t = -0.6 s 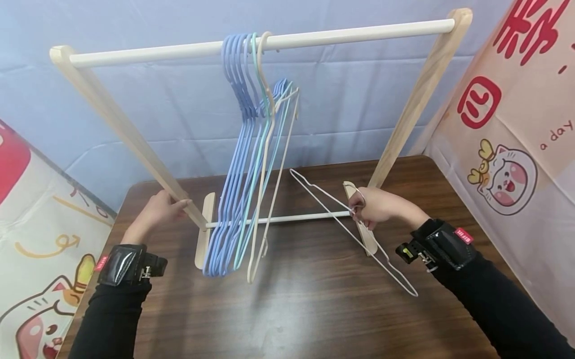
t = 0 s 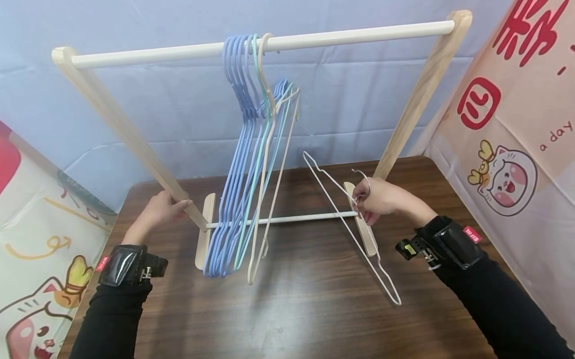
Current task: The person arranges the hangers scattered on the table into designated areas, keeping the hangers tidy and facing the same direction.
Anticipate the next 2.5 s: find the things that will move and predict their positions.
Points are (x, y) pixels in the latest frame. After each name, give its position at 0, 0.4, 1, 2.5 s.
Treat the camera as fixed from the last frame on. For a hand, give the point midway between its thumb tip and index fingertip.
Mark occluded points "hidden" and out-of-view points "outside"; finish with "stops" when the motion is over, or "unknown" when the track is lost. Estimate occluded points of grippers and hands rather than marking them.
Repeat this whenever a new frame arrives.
thin white wire hanger: (354, 220) (350, 212) (346, 195) (335, 166)
right hand: (364, 208) (361, 200) (354, 183) (341, 148)

